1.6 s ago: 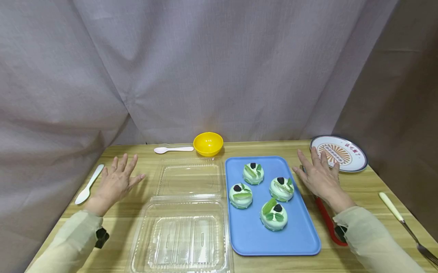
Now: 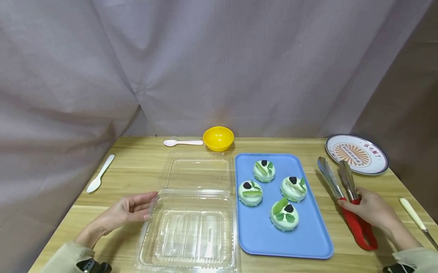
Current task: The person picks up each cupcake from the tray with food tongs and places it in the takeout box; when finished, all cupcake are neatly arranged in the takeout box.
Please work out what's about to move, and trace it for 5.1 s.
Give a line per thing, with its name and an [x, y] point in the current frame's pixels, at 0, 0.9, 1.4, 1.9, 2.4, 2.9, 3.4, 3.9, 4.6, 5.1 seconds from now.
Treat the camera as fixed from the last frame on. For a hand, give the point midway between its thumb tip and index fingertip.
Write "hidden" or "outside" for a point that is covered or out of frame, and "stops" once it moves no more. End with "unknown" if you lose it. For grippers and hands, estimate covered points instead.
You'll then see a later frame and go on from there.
red-handled metal tongs: [348, 200] [342, 212] [337, 219] [334, 221] [331, 221] [295, 210] [222, 223] [206, 226] stops
green cupcake with fruit topping: [285, 216] [285, 216] [285, 216] [285, 216] [282, 216] [246, 205] [173, 230] [163, 237] [165, 241] [165, 240]
right hand: [350, 198] [346, 213] [337, 221] [329, 221] [329, 223] [297, 213] [229, 219] [214, 223] [211, 226] [212, 226]

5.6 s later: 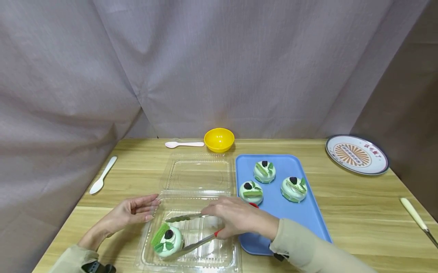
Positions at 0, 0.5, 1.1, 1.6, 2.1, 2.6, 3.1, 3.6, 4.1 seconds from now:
red-handled metal tongs: [209, 224] [268, 194] [336, 196] [342, 201] [340, 201] [343, 201] [286, 193] [234, 205] [226, 208]
green cupcake with fruit topping: [294, 189] [294, 189] [294, 189] [294, 189] [293, 188] [296, 186] [240, 183] [190, 210] [187, 217]
right hand: [218, 223] [272, 192] [339, 193] [347, 199] [343, 200] [346, 198] [291, 191] [241, 202] [234, 206]

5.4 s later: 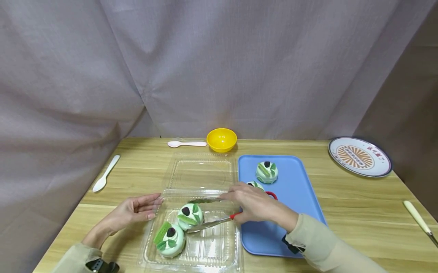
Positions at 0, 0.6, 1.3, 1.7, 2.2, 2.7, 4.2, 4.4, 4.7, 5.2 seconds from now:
red-handled metal tongs: [229, 208] [263, 194] [300, 197] [298, 200] [297, 201] [298, 197] [239, 222] stops
green cupcake with fruit topping: [254, 187] [254, 187] [254, 187] [254, 187] [254, 194] [252, 188] [196, 246] stops
right hand: [236, 207] [265, 192] [303, 196] [300, 199] [299, 200] [299, 197] [245, 223] stops

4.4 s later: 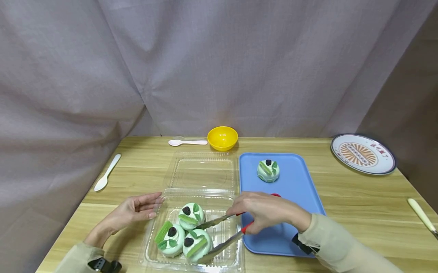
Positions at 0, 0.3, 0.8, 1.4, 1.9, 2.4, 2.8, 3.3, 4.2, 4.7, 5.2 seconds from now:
red-handled metal tongs: [240, 221] [238, 221] [239, 221] [242, 221] [243, 221] [244, 222] [245, 221] [247, 221] [285, 174] [314, 178] [310, 180]
right hand: [245, 222] [243, 222] [245, 221] [247, 221] [247, 223] [248, 223] [249, 223] [251, 223] [288, 175] [319, 177] [314, 180]

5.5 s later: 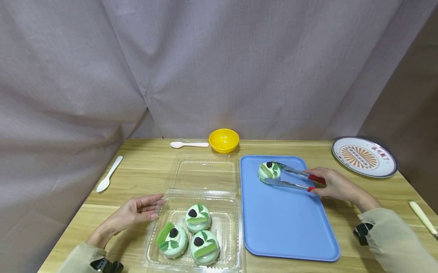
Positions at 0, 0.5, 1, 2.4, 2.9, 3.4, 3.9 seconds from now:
red-handled metal tongs: [309, 183] [310, 183] [279, 196] [264, 200] stops
green cupcake with fruit topping: [269, 172] [269, 172] [233, 197] [221, 215] [218, 216] [222, 216] [222, 219]
right hand: [312, 182] [312, 183] [282, 195] [267, 201] stops

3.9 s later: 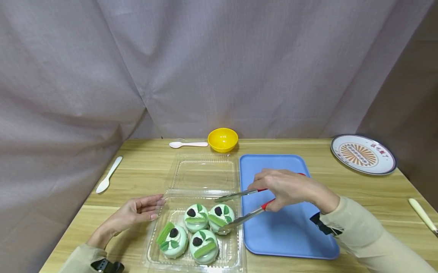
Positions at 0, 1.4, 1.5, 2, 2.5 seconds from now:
red-handled metal tongs: [260, 199] [296, 178] [311, 178] [346, 191] [352, 198]
right hand: [264, 200] [303, 177] [317, 175] [349, 188] [356, 194]

